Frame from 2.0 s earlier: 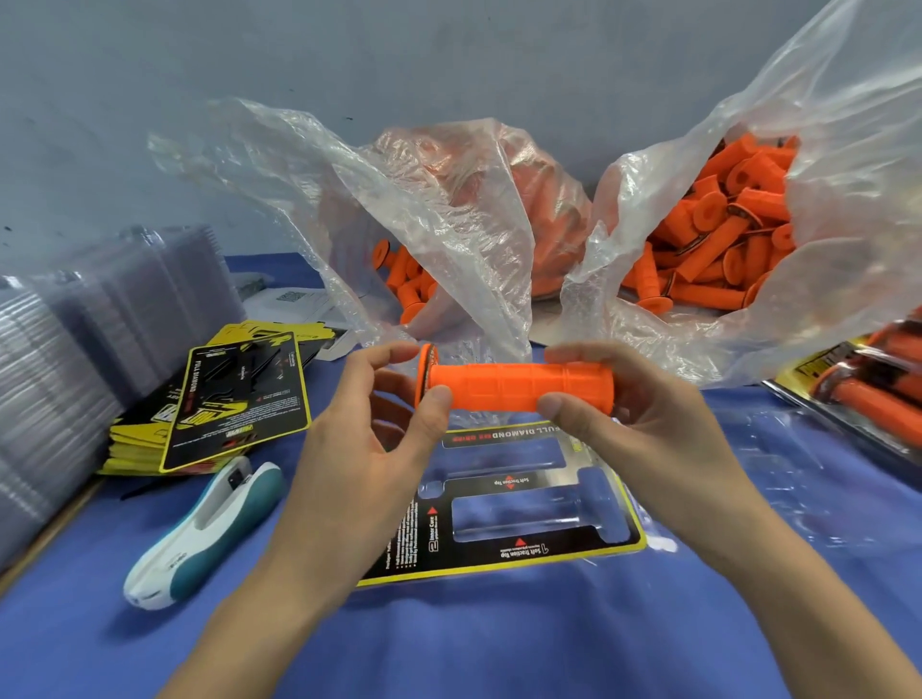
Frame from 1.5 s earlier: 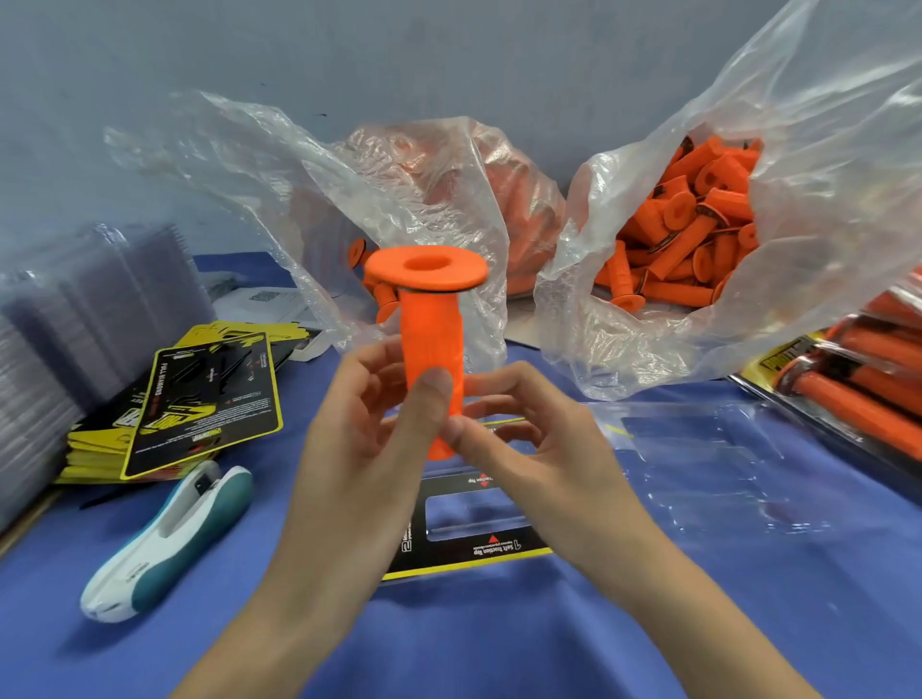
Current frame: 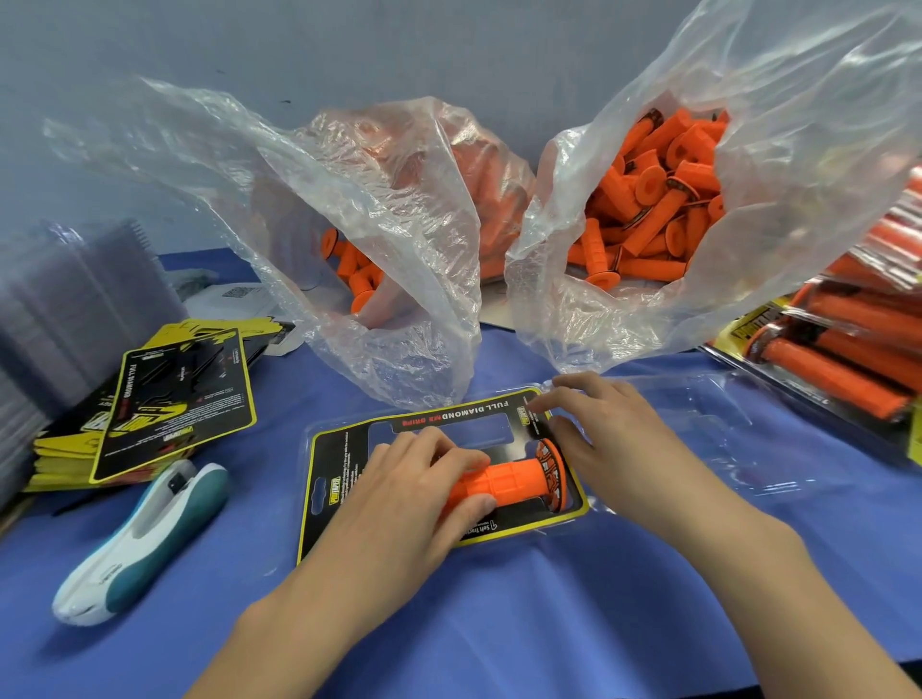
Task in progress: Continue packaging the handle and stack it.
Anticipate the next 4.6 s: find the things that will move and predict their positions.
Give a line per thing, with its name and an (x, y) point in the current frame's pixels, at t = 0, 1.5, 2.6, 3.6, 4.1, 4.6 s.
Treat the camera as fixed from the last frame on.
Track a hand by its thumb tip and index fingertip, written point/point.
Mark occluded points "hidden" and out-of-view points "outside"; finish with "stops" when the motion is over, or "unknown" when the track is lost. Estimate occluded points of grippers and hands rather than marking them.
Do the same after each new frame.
orange handlebar grip: hidden hidden hidden (398, 365) (418, 379) (435, 385)
left hand: (495, 497)/(489, 461) (494, 505)/(483, 481) (412, 310)/(386, 319) (304, 353)/(325, 323) (376, 366)/(360, 329) (373, 413)/(357, 371)
right hand: (553, 414)/(528, 401) (536, 445)/(524, 422) (560, 338)/(541, 329) (453, 376)/(442, 319) (445, 392)/(429, 349) (466, 402)/(450, 357)

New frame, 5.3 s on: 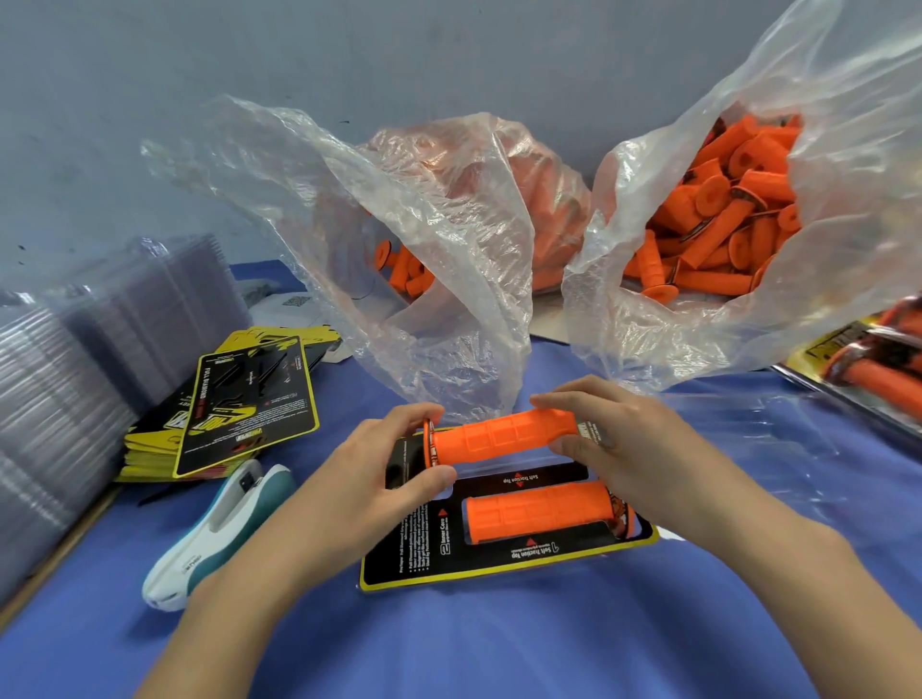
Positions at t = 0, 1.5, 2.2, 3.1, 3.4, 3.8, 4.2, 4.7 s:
orange handlebar grip: (545, 512) (545, 512) (545, 512) (536, 505) (532, 528) (542, 539) (542, 531) (567, 525)
orange handlebar grip: (500, 435) (501, 454) (498, 456) (491, 456) (493, 472) (505, 479) (510, 477) (527, 476)
clear blister pack with black and yellow card: (504, 502) (504, 502) (504, 502) (488, 500) (486, 516) (493, 522) (496, 516) (530, 514)
left hand: (450, 475)/(447, 408) (449, 472)/(446, 423) (383, 450)/(373, 415) (363, 483)/(367, 511) (357, 489)/(361, 519) (368, 497)/(370, 529) (356, 470)/(381, 507) (409, 512)/(400, 534)
right hand: (551, 436)/(526, 398) (598, 415)/(576, 401) (700, 437)/(673, 424) (751, 475)/(749, 480) (711, 477)/(728, 481) (604, 559)/(593, 543) (575, 578)/(580, 575) (555, 542)/(535, 557)

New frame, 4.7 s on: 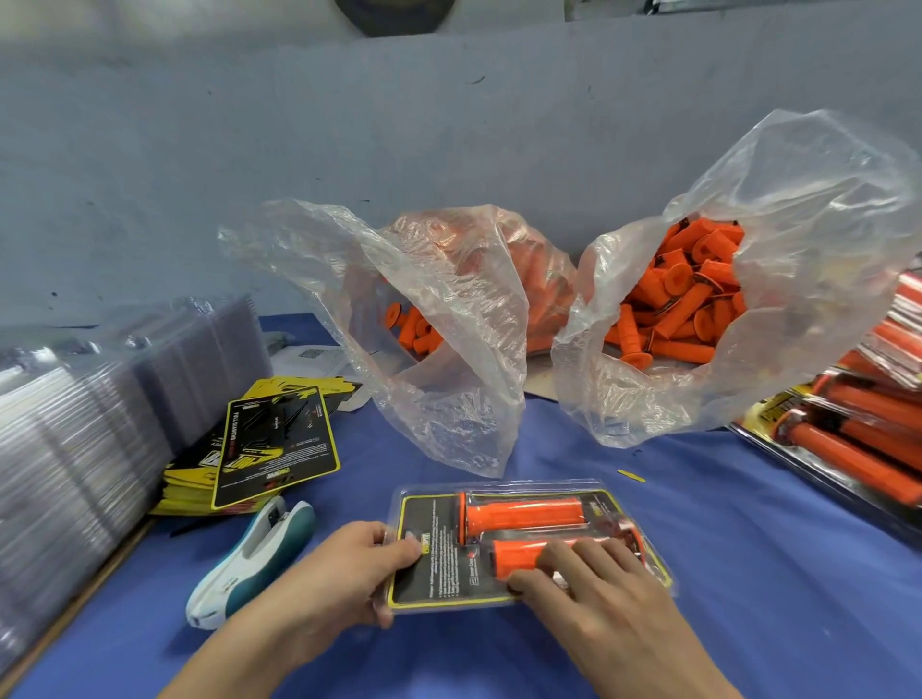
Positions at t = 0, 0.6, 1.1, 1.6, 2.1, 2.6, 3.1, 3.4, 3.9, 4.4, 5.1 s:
orange handlebar grip: (555, 555) (594, 489) (620, 543) (608, 548) (606, 533) (612, 533) (598, 532) (596, 534) (596, 534) (602, 530) (616, 523)
orange handlebar grip: (521, 516) (511, 500) (557, 573) (546, 552) (547, 537) (552, 527) (562, 554) (559, 558) (562, 562) (578, 570) (597, 563)
clear blister pack with black and yellow card: (524, 546) (538, 468) (571, 548) (571, 557) (570, 553) (582, 547) (571, 558) (568, 559) (566, 561) (569, 558) (582, 551)
white and teal stapler: (251, 562) (251, 562) (251, 562) (251, 562) (257, 545) (386, 614) (418, 591) (417, 596) (420, 609) (425, 625) (352, 623)
left hand: (419, 545)/(409, 566) (416, 412)/(445, 411) (458, 482)/(478, 498) (464, 514)/(473, 528) (311, 519)/(255, 507) (431, 549)/(439, 627) (457, 507)/(480, 577) (461, 518)/(480, 582) (460, 530)/(480, 600) (466, 532)/(472, 625) (414, 557)/(389, 635)
right hand: (545, 567)/(528, 582) (582, 409)/(564, 423) (566, 442)/(544, 481) (510, 579)/(501, 582) (524, 552)/(523, 568) (545, 546)/(519, 551) (511, 557)/(503, 585) (504, 573)/(499, 597) (506, 573)/(506, 603) (479, 568)/(463, 528) (514, 572)/(489, 545)

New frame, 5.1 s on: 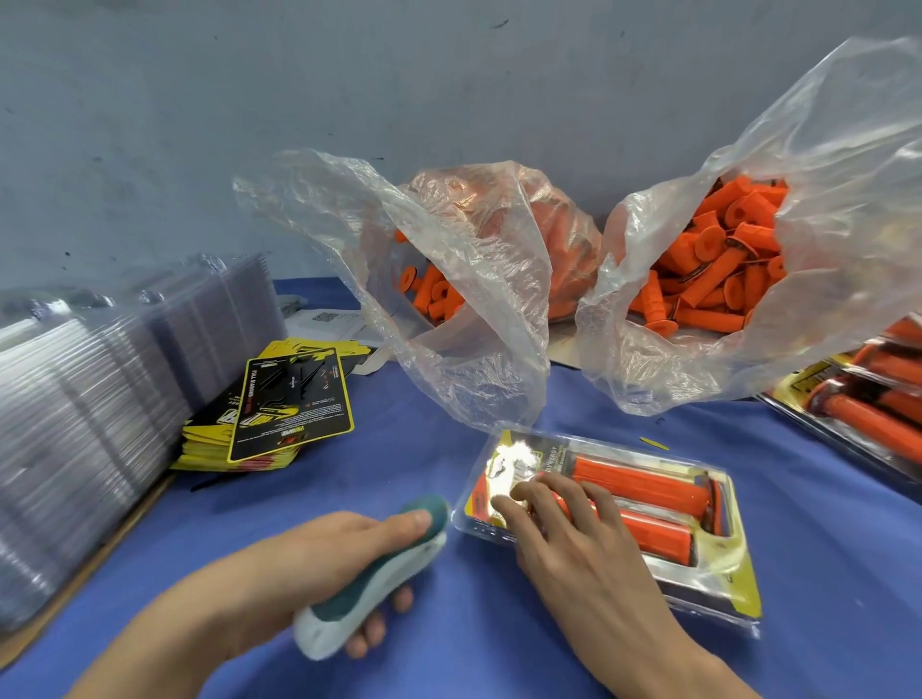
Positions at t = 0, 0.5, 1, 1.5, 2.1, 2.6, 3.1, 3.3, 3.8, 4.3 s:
orange handlebar grip: (645, 487) (539, 462) (576, 432) (593, 448) (607, 456) (576, 469) (579, 471) (578, 472) (567, 473) (569, 475)
orange handlebar grip: (619, 527) (577, 502) (632, 443) (652, 453) (638, 438) (611, 449) (610, 449) stops
clear blister pack with black and yellow card: (608, 515) (543, 524) (616, 477) (651, 480) (645, 464) (622, 473) (618, 473) (617, 474) (608, 474) (610, 483)
white and teal stapler: (375, 576) (339, 511) (336, 522) (348, 519) (348, 519) (348, 519) (348, 519) (348, 519) (363, 503) (553, 568)
left hand: (438, 514)/(412, 589) (378, 456)/(357, 496) (450, 470)/(445, 457) (616, 501)/(628, 504) (563, 469)/(581, 466) (508, 473)/(522, 492) (506, 476)/(512, 483) (504, 474)/(514, 480) (410, 507)/(364, 488) (572, 483)/(590, 554)
right hand: (536, 533)/(511, 506) (590, 577)/(563, 581) (588, 597)/(585, 517) (683, 545)/(654, 574) (747, 552)/(707, 514) (647, 524)/(654, 529) (659, 530)/(666, 532) (663, 531)/(661, 530) (646, 519)/(654, 536) (643, 525)/(645, 539)

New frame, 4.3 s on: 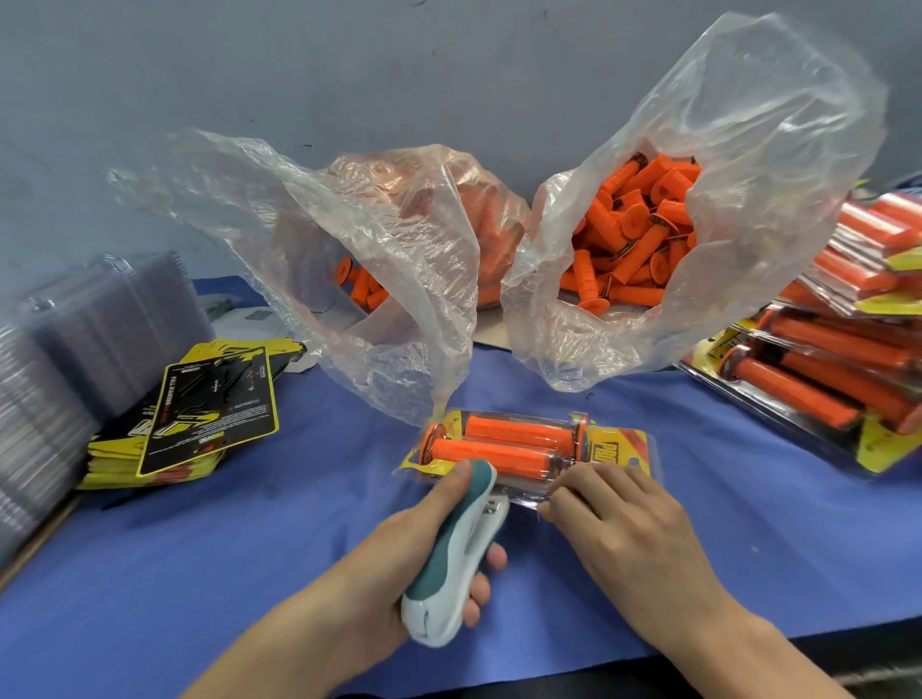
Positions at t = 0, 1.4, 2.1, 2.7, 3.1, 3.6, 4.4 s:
orange handlebar grip: (490, 457) (485, 465) (518, 460) (664, 511) (809, 504) outside outside
orange handlebar grip: (524, 434) (530, 435) (542, 430) (630, 431) (721, 424) (893, 468) outside
clear blister pack with black and yellow card: (529, 461) (536, 466) (562, 456) (647, 471) (756, 460) outside outside
white and teal stapler: (454, 552) (470, 564) (256, 502) (269, 500) stops
left hand: (480, 465)/(508, 533) (505, 473)/(514, 543) (331, 461)/(306, 432) (582, 416)/(591, 443) (668, 375)/(704, 410) (871, 314)/(853, 354) outside/(921, 341)
right hand: (560, 499)/(560, 512) (515, 510)/(506, 491) (599, 493)/(555, 484) (728, 463)/(707, 478) (825, 376)/(736, 394) outside/(897, 399) outside

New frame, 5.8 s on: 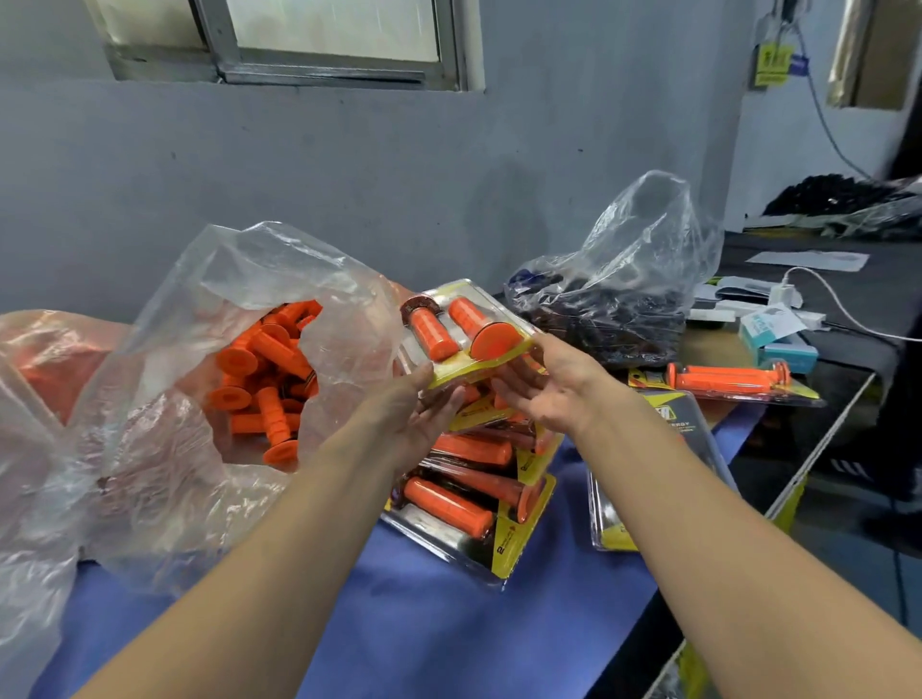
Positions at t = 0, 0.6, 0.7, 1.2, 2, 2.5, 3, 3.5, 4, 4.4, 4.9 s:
orange handlebar grip: (480, 326) (485, 311) (491, 310) (494, 303) (466, 324) hidden hidden hidden hidden hidden hidden
orange handlebar grip: (429, 329) (437, 317) (442, 315) (451, 312) (417, 334) hidden hidden hidden hidden hidden hidden
clear blister pack with black and yellow card: (464, 336) (465, 324) (469, 323) (470, 315) (447, 335) hidden hidden hidden hidden hidden hidden
left hand: (440, 364)/(446, 376) (467, 342)/(465, 349) (466, 339)/(467, 347) (472, 335)/(473, 350) (308, 469)/(334, 479) outside unknown
right hand: (513, 337)/(504, 342) (518, 320)/(507, 329) (522, 320)/(510, 329) (512, 351)/(505, 345) (321, 470)/(330, 461) outside outside unknown

